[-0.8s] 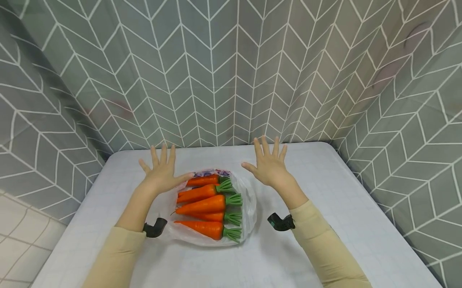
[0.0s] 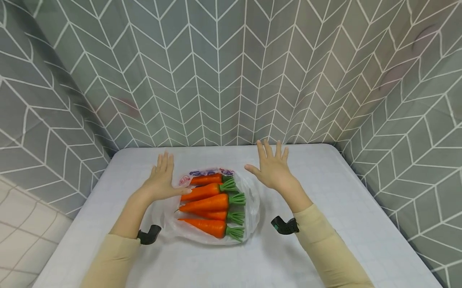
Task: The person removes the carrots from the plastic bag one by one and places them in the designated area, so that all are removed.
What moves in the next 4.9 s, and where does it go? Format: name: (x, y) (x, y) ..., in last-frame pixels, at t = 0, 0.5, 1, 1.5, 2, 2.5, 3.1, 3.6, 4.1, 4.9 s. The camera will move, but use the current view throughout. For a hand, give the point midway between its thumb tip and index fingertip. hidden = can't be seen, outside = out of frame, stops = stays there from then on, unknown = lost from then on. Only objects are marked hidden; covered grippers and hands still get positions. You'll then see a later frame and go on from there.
left hand: (178, 173) (175, 186) (173, 197) (173, 205) unknown
right hand: (251, 153) (250, 156) (252, 157) (249, 162) (241, 169) (236, 172) (232, 177) (218, 189) (209, 198) (211, 200)

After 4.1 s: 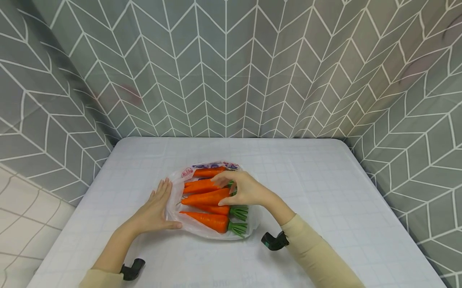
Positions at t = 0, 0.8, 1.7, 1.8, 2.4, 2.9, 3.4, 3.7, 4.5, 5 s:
orange carrot with green top: (214, 198) (214, 198) (214, 199) (214, 199) (215, 196) (219, 185) (221, 179) (228, 174) (250, 166) (267, 162)
right hand: (213, 195) (214, 196) (214, 202) (215, 202) (216, 199) (217, 189) (221, 184) (227, 180) (251, 171) (267, 167)

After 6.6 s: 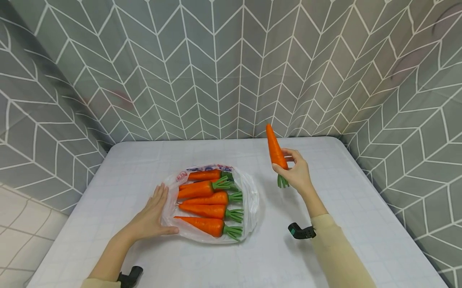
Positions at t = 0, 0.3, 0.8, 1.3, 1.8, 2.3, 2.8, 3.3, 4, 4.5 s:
orange carrot with green top: (276, 154) (275, 155) (265, 161) (262, 163) stops
right hand: (276, 158) (274, 158) (265, 162) (261, 165) (259, 165) (261, 165) (260, 165) (263, 162) (271, 157) (267, 163)

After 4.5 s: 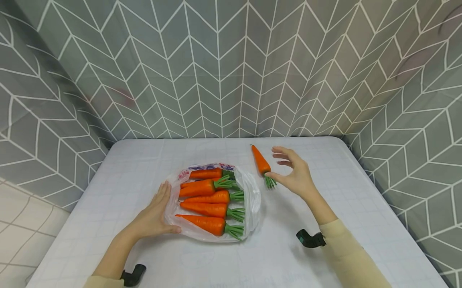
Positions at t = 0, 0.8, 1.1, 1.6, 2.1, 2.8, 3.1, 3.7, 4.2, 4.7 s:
right hand: (269, 163) (247, 169) (236, 171) (220, 176) (202, 179) (194, 179) (193, 178) (194, 179) (194, 184) (197, 190)

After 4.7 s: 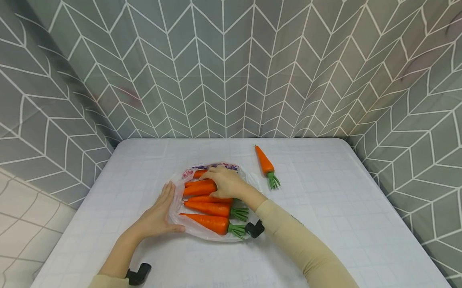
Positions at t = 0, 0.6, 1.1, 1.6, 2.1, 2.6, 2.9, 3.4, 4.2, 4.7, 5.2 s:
orange carrot with green top: (206, 187) (208, 182) (214, 166) (213, 159) (215, 158) (225, 158) (233, 157) (246, 156) (263, 155) (275, 153) (286, 154)
right hand: (202, 189) (208, 185) (215, 169) (213, 162) (216, 164) (226, 164) (235, 163) (249, 161) (265, 160) (276, 160) (287, 160)

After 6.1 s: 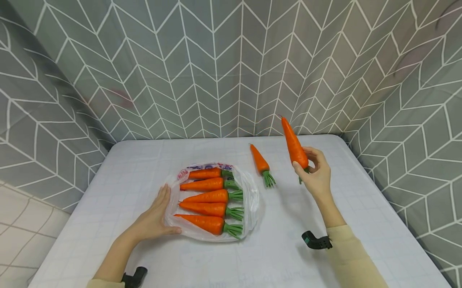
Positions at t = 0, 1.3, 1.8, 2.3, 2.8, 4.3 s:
orange carrot with green top: (296, 150) (277, 162) (273, 162) stops
right hand: (299, 157) (277, 164) (274, 161) (278, 158) (281, 159) (245, 158)

